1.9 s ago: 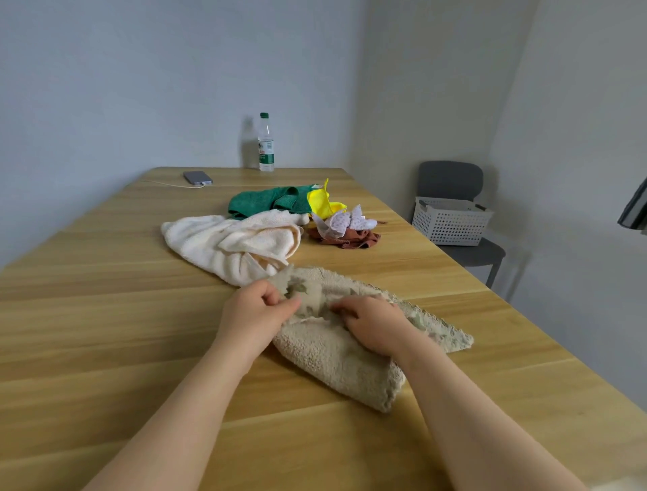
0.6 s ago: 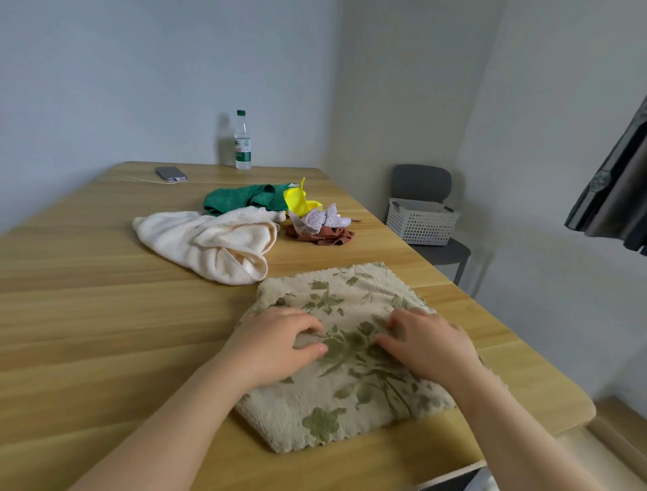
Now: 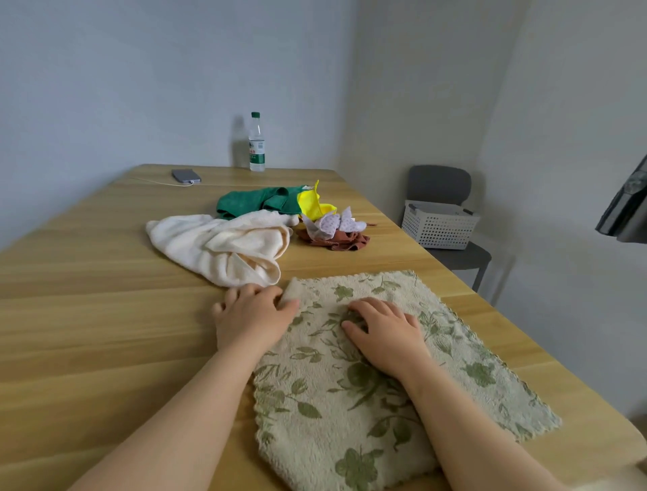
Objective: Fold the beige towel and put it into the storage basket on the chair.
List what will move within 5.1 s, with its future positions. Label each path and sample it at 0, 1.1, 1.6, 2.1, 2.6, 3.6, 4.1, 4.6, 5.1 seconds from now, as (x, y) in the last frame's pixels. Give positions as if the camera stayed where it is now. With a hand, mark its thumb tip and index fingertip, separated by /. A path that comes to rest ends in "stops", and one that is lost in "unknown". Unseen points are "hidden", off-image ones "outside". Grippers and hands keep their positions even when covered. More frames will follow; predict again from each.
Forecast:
beige floral towel: (369, 370) (369, 372) (382, 369) (392, 365) (347, 372) (434, 329) (388, 327) (387, 328) (393, 337)
left hand: (294, 293)/(279, 286) (322, 312)/(310, 291) (354, 336)/(343, 302) (354, 355)/(355, 337) (271, 290)/(284, 285) (347, 343)/(361, 321) (329, 321)/(339, 315) (340, 341)/(346, 323) (323, 334)/(338, 322)
right hand: (341, 315)/(344, 295) (342, 315)/(345, 295) (371, 318)/(373, 299) (491, 347)/(511, 360) (364, 269)/(351, 266) (380, 366)/(387, 332) (415, 358)/(395, 328) (473, 350)/(491, 347) (486, 356)/(483, 314)

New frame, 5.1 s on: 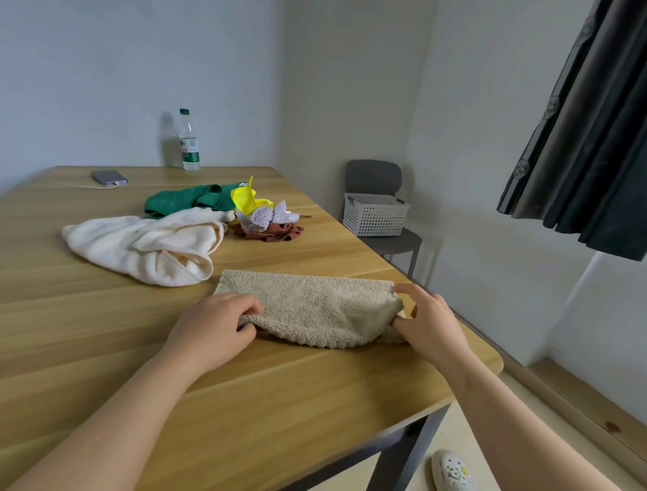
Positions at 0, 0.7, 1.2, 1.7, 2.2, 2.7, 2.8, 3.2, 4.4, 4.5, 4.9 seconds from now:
beige floral towel: (315, 309) (310, 307) (308, 305) (309, 301) (308, 305) (308, 304) (313, 304) (298, 307) (282, 308) (300, 315) (304, 307)
left hand: (252, 313)/(267, 302) (213, 283)/(232, 279) (229, 293)/(226, 288) (221, 309)/(218, 294) (229, 291)/(222, 300) (275, 319)/(276, 290) (276, 314)/(280, 289) (242, 284)/(250, 272) (269, 303)/(269, 289) (280, 302)/(281, 299) (284, 315)/(270, 274)
right hand: (392, 314)/(389, 281) (378, 294)/(375, 289) (374, 304)/(370, 302) (380, 310)/(385, 299) (393, 304)/(402, 290) (385, 304)/(398, 314) (398, 301)/(403, 304) (358, 258)/(366, 247) (308, 307)/(324, 316) (335, 304)/(339, 302) (319, 288)/(316, 274)

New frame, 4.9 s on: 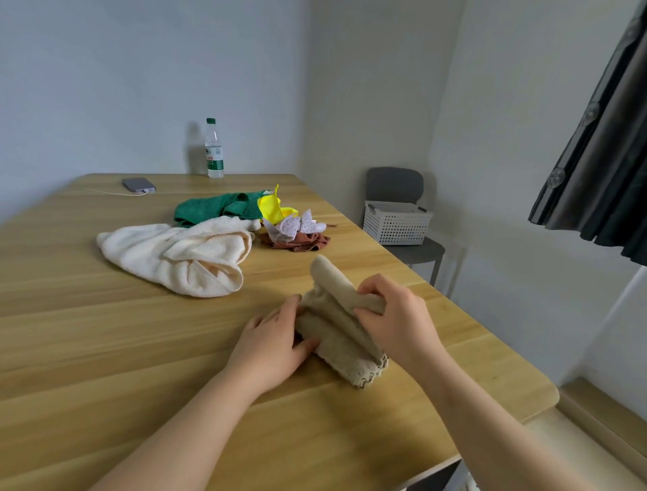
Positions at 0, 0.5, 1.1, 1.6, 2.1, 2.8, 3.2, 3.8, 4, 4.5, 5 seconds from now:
beige floral towel: (341, 324) (328, 323) (355, 316) (361, 342) (362, 332) (359, 331) (350, 321) (405, 231) (440, 200) (540, 205) (538, 198)
left hand: (319, 332)/(303, 288) (306, 304)/(313, 275) (326, 330)/(336, 312) (315, 353)/(339, 344) (327, 312)/(332, 308) (328, 304)/(314, 283) (327, 294)/(315, 301) (376, 207)/(364, 209) (411, 182)/(408, 190) (518, 191)/(512, 205) (526, 191)/(532, 197)
right hand: (357, 305)/(354, 290) (332, 362)/(328, 347) (325, 365)/(333, 326) (367, 391)/(363, 344) (387, 352)/(392, 321) (405, 311)/(395, 304) (360, 300)/(381, 307) (417, 222)/(421, 224) (458, 192)/(457, 195) (557, 189)/(563, 201) (553, 197)/(558, 200)

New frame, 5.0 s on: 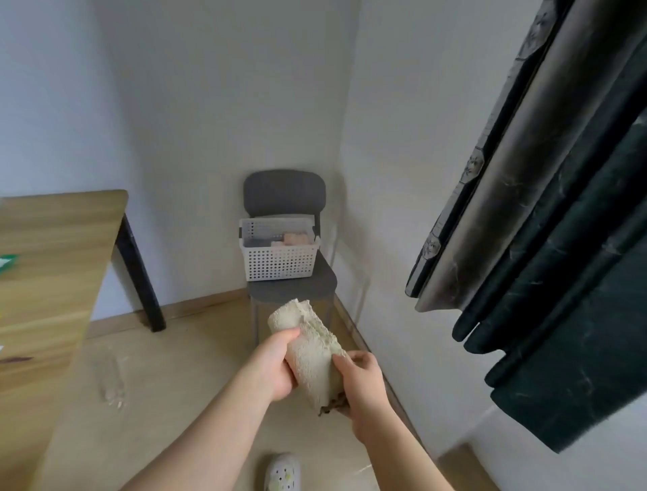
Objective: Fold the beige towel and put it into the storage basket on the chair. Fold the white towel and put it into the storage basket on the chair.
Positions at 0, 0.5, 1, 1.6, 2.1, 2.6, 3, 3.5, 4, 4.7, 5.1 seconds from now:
beige floral towel: (311, 354) (297, 227) (272, 224) (263, 255) (266, 250) (263, 238) (262, 241) (262, 241) (262, 241) hidden hidden
left hand: (303, 334)/(316, 340) (290, 209)/(300, 229) (271, 209)/(263, 216) (258, 240)/(256, 247) (269, 238)/(263, 237) (270, 236)/(269, 233) (283, 228)/(283, 227) (259, 277)/(264, 271) (192, 461)/(200, 451) outside outside
right hand: (332, 359)/(338, 365) (303, 233)/(299, 223) (296, 205)/(294, 206) (290, 230)/(288, 231) (287, 239)/(285, 238) (289, 226)/(286, 225) (294, 222)/(293, 223) (281, 272)/(279, 272) (235, 451)/(230, 459) outside outside

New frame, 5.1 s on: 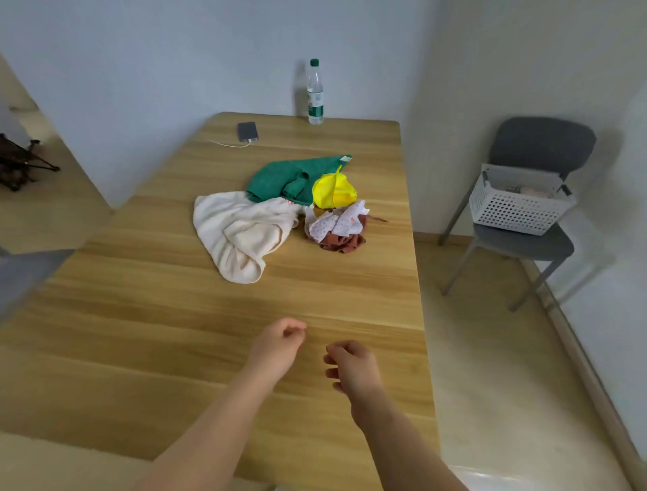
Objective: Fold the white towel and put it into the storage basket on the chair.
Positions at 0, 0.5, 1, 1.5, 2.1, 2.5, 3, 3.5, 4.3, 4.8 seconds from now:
white towel with red lettering: (243, 231) (243, 231) (242, 230) (211, 282) (227, 295) (238, 294) (200, 227) (172, 281) (262, 297) (272, 274)
left hand: (301, 329)/(311, 325) (253, 290)/(258, 274) (244, 260)/(243, 256) (204, 316)/(204, 313) (215, 303)/(214, 277) (223, 279)/(219, 286) (139, 188)/(132, 182) (108, 271)/(105, 230) (236, 279)/(242, 271) (228, 255)/(221, 247)
right hand: (329, 348)/(324, 352) (292, 333)/(286, 335) (274, 270)/(275, 268) (236, 336)/(236, 335) (231, 318)/(260, 289) (245, 305)/(257, 299) (189, 239)/(190, 234) (154, 295)/(153, 320) (275, 303)/(272, 314) (310, 285)/(303, 275)

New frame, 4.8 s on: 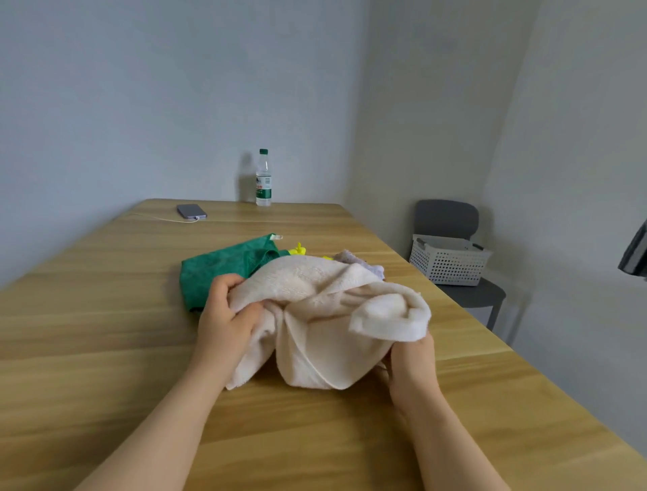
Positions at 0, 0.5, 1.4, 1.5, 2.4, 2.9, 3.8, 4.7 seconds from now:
white towel with red lettering: (318, 319) (294, 375) (296, 398) (297, 401) (342, 447) (328, 459) (330, 483) outside
left hand: (258, 297)/(252, 281) (335, 355)/(328, 376) (317, 397)/(324, 364) (296, 396)/(300, 357) (343, 409)/(317, 426) (278, 399)/(320, 368) (251, 398)/(271, 381) (322, 353)/(323, 367)
right hand: (393, 309)/(377, 299) (376, 389)/(369, 393) (375, 421)/(363, 362) (359, 433)/(350, 413) (414, 400)/(393, 391) (418, 442)/(420, 430) (391, 449)/(401, 414) (531, 333)/(538, 324)

